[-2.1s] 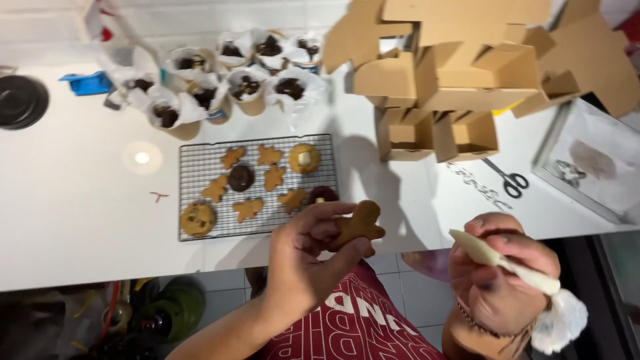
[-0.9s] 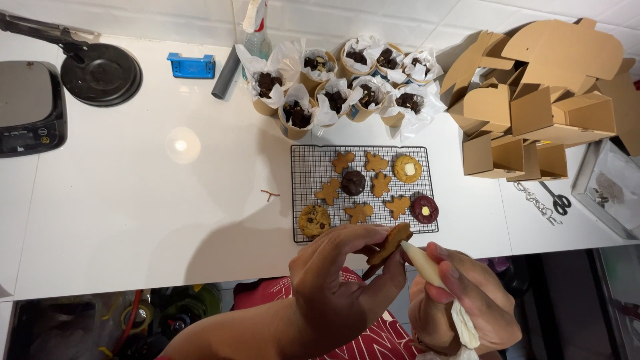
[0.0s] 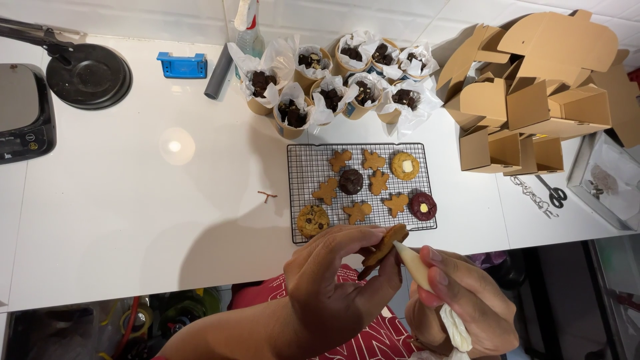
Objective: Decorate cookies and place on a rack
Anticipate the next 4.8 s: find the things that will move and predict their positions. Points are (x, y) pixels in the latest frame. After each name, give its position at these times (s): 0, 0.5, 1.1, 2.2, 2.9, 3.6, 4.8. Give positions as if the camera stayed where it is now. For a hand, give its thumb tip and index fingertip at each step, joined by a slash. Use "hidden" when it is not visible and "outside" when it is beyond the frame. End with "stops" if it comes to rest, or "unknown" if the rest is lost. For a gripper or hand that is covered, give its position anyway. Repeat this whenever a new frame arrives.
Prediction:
gingerbread man cookie: (383, 249) (383, 253) (387, 261) (383, 269) (383, 263) (384, 269) (386, 252)
piping bag of white icing: (438, 298) (440, 305) (449, 318) (445, 320) (432, 320) (440, 324) (456, 318)
left hand: (400, 250)/(380, 236) (397, 254)/(381, 242) (406, 269)/(379, 250) (398, 271)/(376, 256) (398, 269)/(374, 252) (395, 274)/(374, 260) (392, 270)/(370, 247)
right hand: (408, 292)/(430, 264) (419, 288)/(429, 270) (424, 297)/(447, 284) (424, 297)/(434, 279) (408, 299)/(420, 288) (421, 304)/(427, 292) (439, 292)/(444, 282)

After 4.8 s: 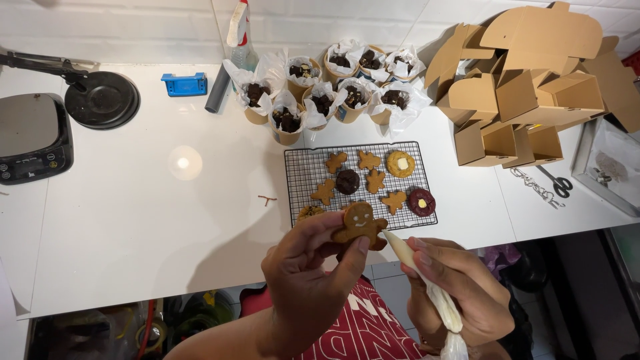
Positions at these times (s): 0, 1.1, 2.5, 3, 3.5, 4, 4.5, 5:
gingerbread man cookie: (360, 227) (362, 232) (376, 238) (379, 238) (366, 222) (368, 228) stops
piping bag of white icing: (430, 285) (429, 289) (417, 306) (434, 315) (438, 302) (436, 305) (443, 309) (446, 306)
left hand: (367, 243)/(345, 222) (368, 246)/(343, 227) (374, 257)/(357, 241) (378, 259)/(360, 235) (364, 243)/(352, 220) (368, 249)/(350, 224) (367, 251)/(349, 227) (362, 250)/(345, 228)
right hand: (414, 263)/(417, 252) (413, 262)/(413, 260) (386, 286)/(400, 270) (414, 282)/(422, 279) (393, 280)/(404, 268) (398, 278)/(402, 271) (399, 279)/(406, 270) (409, 287)/(411, 266)

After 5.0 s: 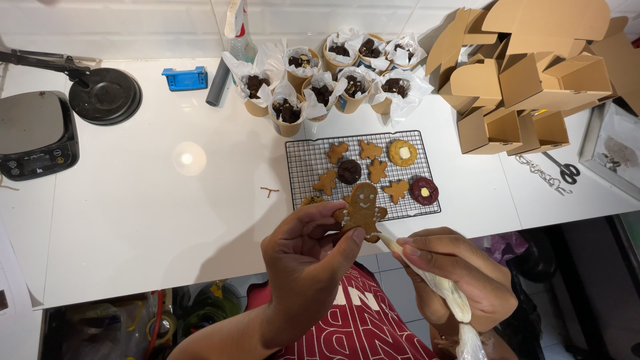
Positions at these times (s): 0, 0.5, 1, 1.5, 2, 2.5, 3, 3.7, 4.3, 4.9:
gingerbread man cookie: (362, 212) (357, 203) (326, 193) (338, 194) (358, 199) (360, 199) (358, 199) (358, 204) (364, 214) (365, 214)
piping bag of white icing: (443, 286) (436, 282) (470, 261) (462, 257) (420, 269) (408, 263) (407, 267) (431, 270) (423, 274) (433, 280)
left hand: (360, 234)/(343, 213) (351, 217)/(339, 201) (323, 209)/(303, 199) (337, 213)/(315, 201) (353, 209)/(345, 198) (352, 212)/(344, 199) (352, 211)/(344, 198) (360, 221)/(344, 207) (363, 233)/(349, 219) (365, 235)/(349, 220)
right hand: (407, 268)/(408, 248) (385, 249)/(395, 246) (407, 241)/(432, 233) (401, 235)/(427, 227) (370, 244)/(381, 238) (359, 238)/(368, 233) (360, 241)/(369, 233) (380, 236)/(392, 231) (373, 245)/(381, 239) (382, 248)/(390, 245)

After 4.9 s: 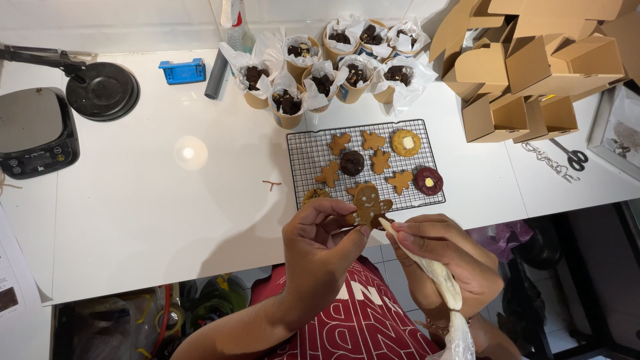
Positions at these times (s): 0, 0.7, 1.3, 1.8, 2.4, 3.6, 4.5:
gingerbread man cookie: (369, 207) (365, 206) (284, 156) (306, 154) stops
piping bag of white icing: (440, 274) (429, 270) (515, 245) (535, 237) (564, 209) (543, 175) (552, 185)
left hand: (369, 228)/(353, 214) (365, 227)/(350, 211) (279, 156)/(267, 152) (307, 153)/(294, 147) (289, 165)/(268, 150) (330, 185)/(323, 178) (331, 173)/(323, 160)
right hand: (387, 242)/(395, 238) (378, 243)/(386, 237) (472, 206)/(490, 212) (506, 210)/(519, 217) (542, 187)/(552, 170) (520, 154)/(509, 146) (532, 163)/(521, 160)

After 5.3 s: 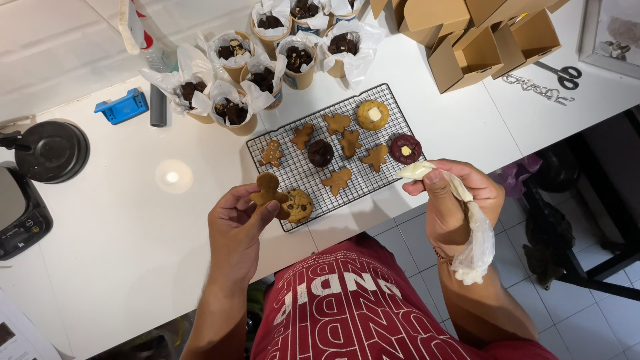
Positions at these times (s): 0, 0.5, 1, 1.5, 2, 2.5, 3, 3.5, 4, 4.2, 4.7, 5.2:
gingerbread man cookie: (268, 196) (253, 196) (301, 210) (329, 215) (319, 199) (327, 220) (326, 224) (325, 226) (324, 228) (321, 230) (323, 234) (324, 237)
piping bag of white icing: (465, 196) (469, 206) (454, 237) (395, 283) (404, 255) (378, 280) (377, 284) (377, 287) (380, 288) (382, 286) (378, 291) (381, 292)
left hand: (285, 203)/(270, 183) (263, 204)/(249, 186) (312, 223)/(293, 207) (341, 222)/(320, 208) (327, 209)/(313, 191) (342, 231)/(311, 221) (338, 232)/(308, 226) (338, 234)/(309, 227) (338, 236)/(307, 228) (336, 238)/(304, 230) (342, 244)/(306, 234) (340, 243)/(308, 235)
right hand: (433, 169)/(429, 164) (437, 179)/(442, 160) (404, 220)/(419, 200) (355, 269)/(377, 253) (364, 218)/(379, 219) (346, 264)/(365, 252) (347, 270)/(360, 255) (348, 272)/(360, 256) (349, 265)/(366, 260) (350, 255)/(369, 260) (339, 260)/(362, 264) (342, 264)/(364, 267)

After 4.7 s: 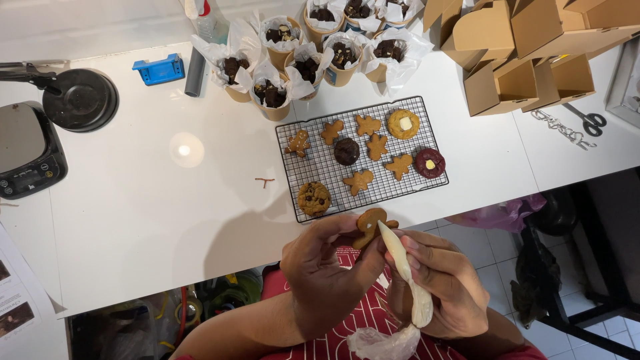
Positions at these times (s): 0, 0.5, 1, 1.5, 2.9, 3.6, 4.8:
piping bag of white icing: (417, 292) (419, 294) (430, 289) (421, 285) (430, 289) (439, 290) (438, 299)
left hand: (388, 240)/(355, 224) (385, 239)/(357, 225) (374, 238)/(353, 221) (376, 237)/(354, 221) (381, 243)/(355, 226) (373, 244)/(353, 219) (372, 247)/(348, 225)
right hand: (377, 256)/(405, 263) (378, 260)/(406, 266) (403, 251)/(415, 249) (388, 255)/(396, 246) (387, 259)/(406, 249) (406, 248)/(415, 251) (402, 269)/(411, 259)

